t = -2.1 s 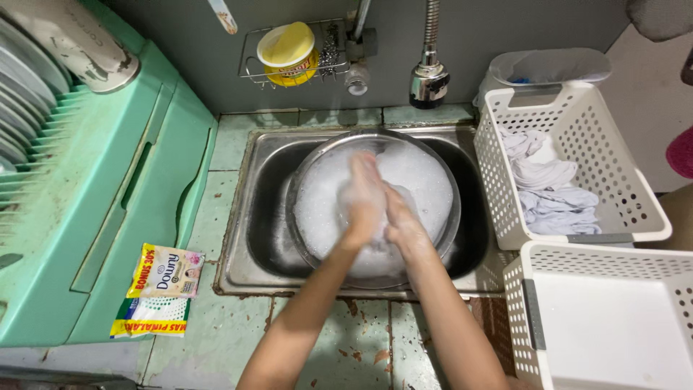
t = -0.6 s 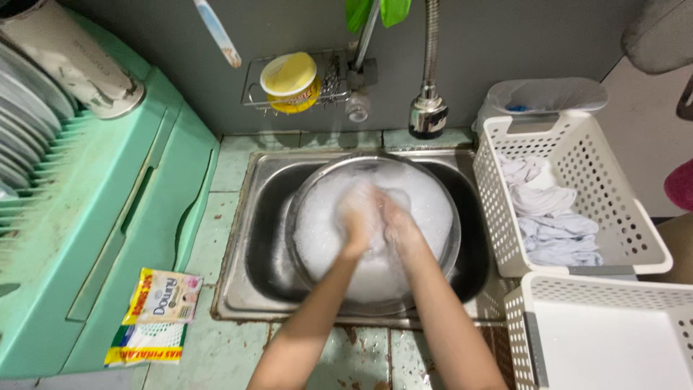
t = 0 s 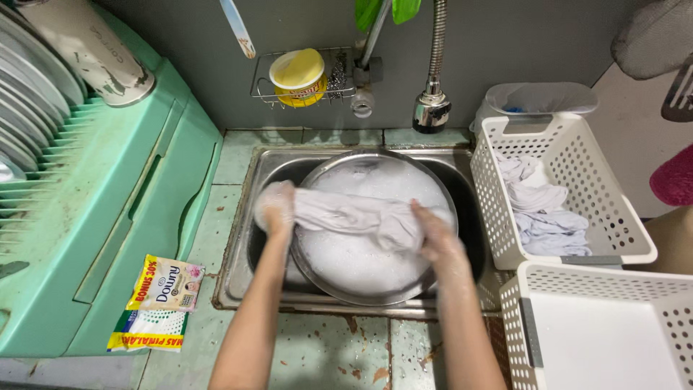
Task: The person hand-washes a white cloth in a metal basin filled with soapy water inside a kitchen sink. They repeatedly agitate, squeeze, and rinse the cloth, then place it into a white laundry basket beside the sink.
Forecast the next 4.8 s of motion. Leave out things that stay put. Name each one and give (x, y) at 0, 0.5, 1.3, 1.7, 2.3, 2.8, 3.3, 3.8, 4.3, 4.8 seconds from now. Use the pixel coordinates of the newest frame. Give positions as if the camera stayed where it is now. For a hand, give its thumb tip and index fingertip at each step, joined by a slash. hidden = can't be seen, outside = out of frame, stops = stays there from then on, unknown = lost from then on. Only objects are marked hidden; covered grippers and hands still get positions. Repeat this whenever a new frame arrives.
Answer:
wet white cloth: (352, 214) (360, 218) (391, 203) (370, 230) (375, 222) (396, 219) (381, 230) (383, 218) (385, 203) (370, 212)
left hand: (288, 187)/(288, 195) (354, 199)/(338, 179) (336, 210)/(322, 190) (383, 200)/(375, 185) (380, 187)/(375, 181) (378, 190)/(374, 191) (372, 225)/(365, 232) (376, 219)/(371, 227) (391, 176)/(390, 184) (375, 170)/(376, 183)
right hand: (413, 200)/(401, 211) (368, 191)/(367, 198) (468, 181)/(446, 182) (378, 197)/(366, 201) (388, 186)/(385, 211) (435, 202)/(425, 217) (386, 231)/(391, 232) (389, 212)/(393, 218) (390, 177)/(376, 185) (378, 185)/(370, 184)

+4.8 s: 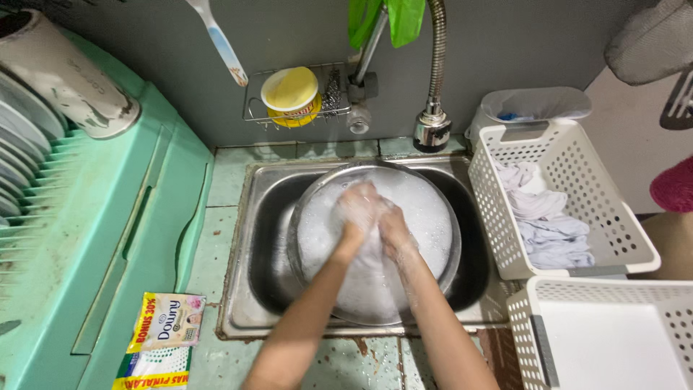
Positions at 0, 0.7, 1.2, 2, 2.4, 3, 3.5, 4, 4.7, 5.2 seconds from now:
wet white cloth: (371, 230) (372, 218) (376, 250) (379, 224) (378, 241) (385, 231) (382, 224) (380, 224) (390, 230) (393, 231)
left hand: (375, 188)/(376, 200) (344, 182)/(337, 187) (369, 236)/(366, 218) (370, 221)/(371, 204) (365, 222)/(355, 202) (383, 209)/(372, 196) (386, 188)/(375, 177) (392, 198)/(386, 191) (407, 222)/(408, 221) (413, 220)/(410, 224)
right hand: (378, 200)/(368, 199) (404, 214)/(405, 224) (413, 243)/(414, 218) (390, 194)/(393, 189) (396, 215)/(414, 205) (396, 217)/(405, 215) (379, 200)/(371, 195) (381, 207)/(370, 204) (379, 201)/(370, 202) (399, 198)/(382, 189)

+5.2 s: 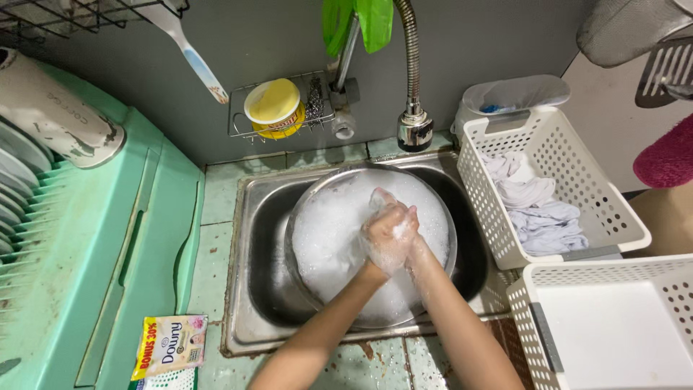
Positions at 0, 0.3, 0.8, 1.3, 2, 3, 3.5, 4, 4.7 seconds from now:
wet white cloth: (390, 233) (372, 222) (387, 239) (388, 226) (392, 227) (381, 237) (383, 213) (380, 214) (359, 227)
left hand: (409, 219)/(406, 224) (358, 179)/(351, 193) (410, 229)/(406, 185) (376, 240)/(373, 231) (385, 244)/(375, 235) (378, 256)/(368, 221) (389, 220)/(389, 219) (389, 219)/(389, 217) (348, 168)/(345, 175)
right hand: (393, 200)/(376, 192) (401, 200)/(383, 206) (405, 212)/(392, 212) (433, 201)/(422, 193) (410, 206)/(419, 206) (390, 241)/(384, 216) (379, 207)/(382, 206) (370, 200)/(374, 192) (371, 204)/(356, 206)

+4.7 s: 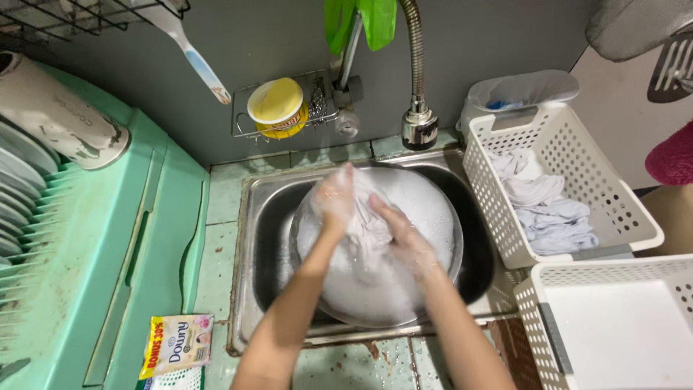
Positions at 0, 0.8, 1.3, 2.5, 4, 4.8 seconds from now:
wet white cloth: (364, 225) (365, 220) (369, 230) (389, 216) (379, 233) (363, 218)
left hand: (352, 165)/(349, 173) (340, 186)/(355, 181) (357, 207)/(366, 216) (388, 196)/(379, 178) (375, 189)/(361, 165) (375, 178)/(364, 150)
right hand: (375, 202)/(360, 204) (384, 225)/(382, 209) (381, 215)/(377, 209) (383, 198)/(374, 190) (378, 210)/(367, 195) (360, 238)/(362, 210)

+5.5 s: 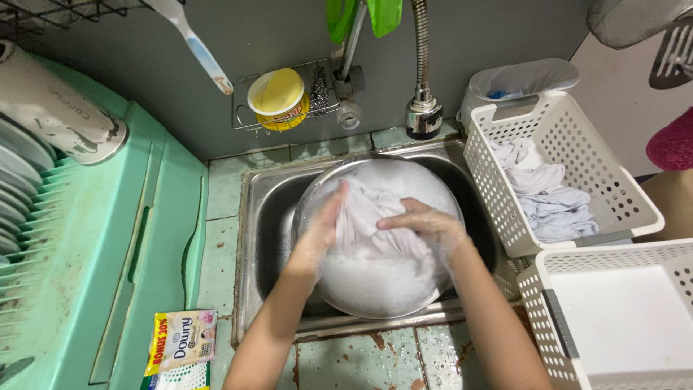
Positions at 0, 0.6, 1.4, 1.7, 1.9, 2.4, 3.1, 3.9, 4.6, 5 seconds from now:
wet white cloth: (374, 220) (378, 217) (390, 220) (381, 210) (384, 209) (377, 225) (394, 208) (379, 217) stops
left hand: (341, 185)/(353, 194) (370, 211)/(357, 208) (394, 211)/(381, 186) (383, 203)/(360, 182) (379, 198)/(357, 174) (360, 167)/(346, 147) (363, 218)/(373, 203) (382, 232)/(372, 195) (372, 200)/(352, 188) (372, 171)/(362, 160)
right hand: (379, 226)/(402, 201) (381, 226)/(393, 210) (384, 182)/(371, 182) (373, 187)/(362, 189) (374, 192)/(362, 194) (375, 196)/(360, 205) (412, 180)/(405, 169) (381, 224)/(398, 209) (385, 203)/(396, 200) (378, 184)/(373, 180)

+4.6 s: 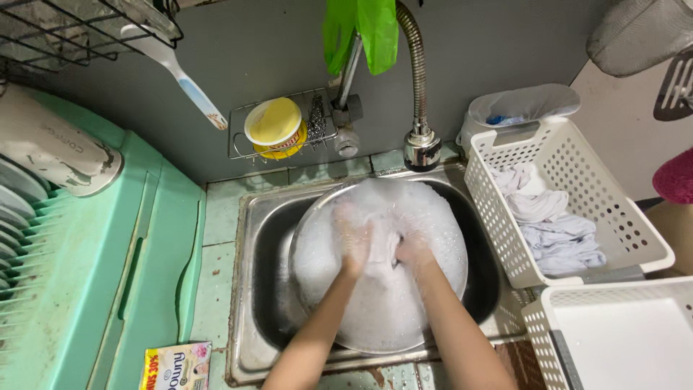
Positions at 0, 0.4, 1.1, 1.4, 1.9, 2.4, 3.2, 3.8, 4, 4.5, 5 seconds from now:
wet white cloth: (380, 244) (380, 244) (387, 245) (368, 248) (384, 243) (363, 241) (370, 249) (355, 259) (359, 256) (356, 253) (355, 242)
left hand: (371, 227)/(351, 214) (370, 202)/(360, 189) (387, 247)/(377, 239) (347, 207)/(337, 203) (369, 225)/(360, 223) (340, 206)/(338, 199) (367, 219)/(367, 219) (321, 218)/(316, 208) (338, 256)/(348, 245) (318, 245)/(336, 230) (345, 255)/(344, 235)
right hand: (384, 229)/(396, 225) (377, 217)/(372, 209) (386, 221)/(365, 220) (361, 217)/(356, 224) (384, 215)/(378, 222) (366, 273)/(357, 254) (366, 235)/(356, 240) (390, 216)/(360, 230) (390, 210)/(381, 211) (374, 266)/(376, 246) (361, 277)/(377, 283)

